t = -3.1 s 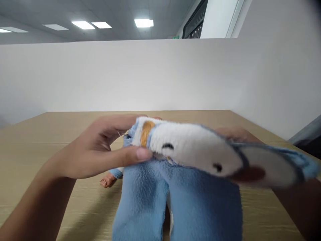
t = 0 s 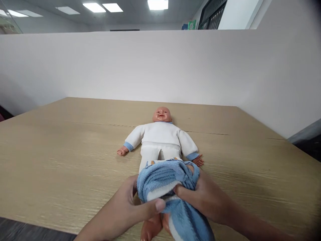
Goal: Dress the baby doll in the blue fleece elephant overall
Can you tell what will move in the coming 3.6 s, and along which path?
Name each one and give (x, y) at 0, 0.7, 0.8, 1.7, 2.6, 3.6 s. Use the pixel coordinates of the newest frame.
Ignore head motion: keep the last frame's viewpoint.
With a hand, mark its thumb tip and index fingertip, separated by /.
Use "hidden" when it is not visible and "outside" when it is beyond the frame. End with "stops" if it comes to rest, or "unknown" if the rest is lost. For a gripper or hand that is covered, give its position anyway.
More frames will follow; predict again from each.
blue fleece elephant overall: (171, 187) (169, 168) (163, 180) (151, 198) (155, 184) (170, 175)
left hand: (166, 199)/(167, 184) (153, 167)/(153, 152) (147, 180)/(146, 159) (141, 202)/(142, 205) (135, 183)/(134, 172) (148, 162)/(150, 147)
right hand: (172, 187)/(166, 180) (166, 166)/(164, 163) (164, 181)/(160, 178) (156, 201)/(148, 186) (158, 191)/(156, 190) (180, 161)/(173, 155)

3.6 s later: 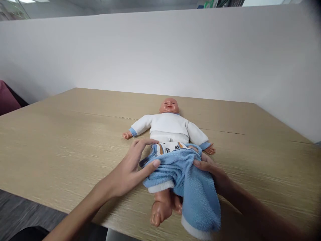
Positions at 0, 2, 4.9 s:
baby doll: (169, 133) (169, 133) (170, 139)
blue fleece elephant overall: (181, 174) (191, 173) (192, 191)
left hand: (158, 159)/(159, 143) (178, 193)/(187, 184) (192, 199)/(192, 170)

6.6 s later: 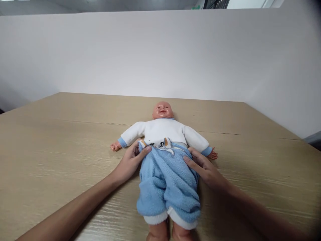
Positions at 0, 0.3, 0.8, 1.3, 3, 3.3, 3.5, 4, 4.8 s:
baby doll: (164, 141) (164, 141) (164, 141) (164, 144) hidden (165, 146) (164, 147) stops
blue fleece elephant overall: (168, 175) (172, 176) (169, 170) (163, 171) hidden (167, 168) (167, 169) (165, 172) (163, 171)
left hand: (153, 146)/(152, 147) (155, 149)/(153, 147) (155, 140)/(153, 143) (150, 136)/(146, 140) unknown
right hand: (184, 157)/(183, 159) (187, 152)/(189, 155) (180, 141)/(181, 143) (178, 142)/(178, 145) unknown

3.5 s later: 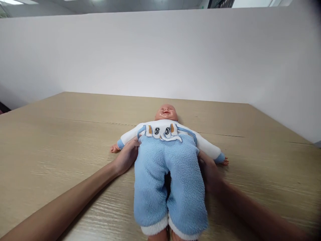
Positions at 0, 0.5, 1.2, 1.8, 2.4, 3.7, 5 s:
blue fleece elephant overall: (169, 171) (167, 174) (165, 172) (167, 171) (165, 173) (160, 173) (160, 170)
left hand: (143, 143)/(143, 142) (137, 139)/(138, 140) (142, 145)/(145, 145) (145, 137)/(148, 135) (146, 143)/(150, 139) (136, 137)/(140, 135) (135, 131)/(136, 129)
right hand: (189, 148)/(190, 154) (194, 152)/(190, 146) (184, 150)/(186, 154) (187, 144)/(182, 140) unknown

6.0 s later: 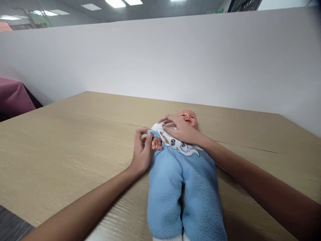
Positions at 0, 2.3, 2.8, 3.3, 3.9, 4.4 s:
right hand: (163, 128)/(159, 125) (180, 126)/(179, 128) (178, 126)/(177, 127) (178, 126)/(178, 128) (175, 127)/(178, 129) (180, 135)/(183, 138)

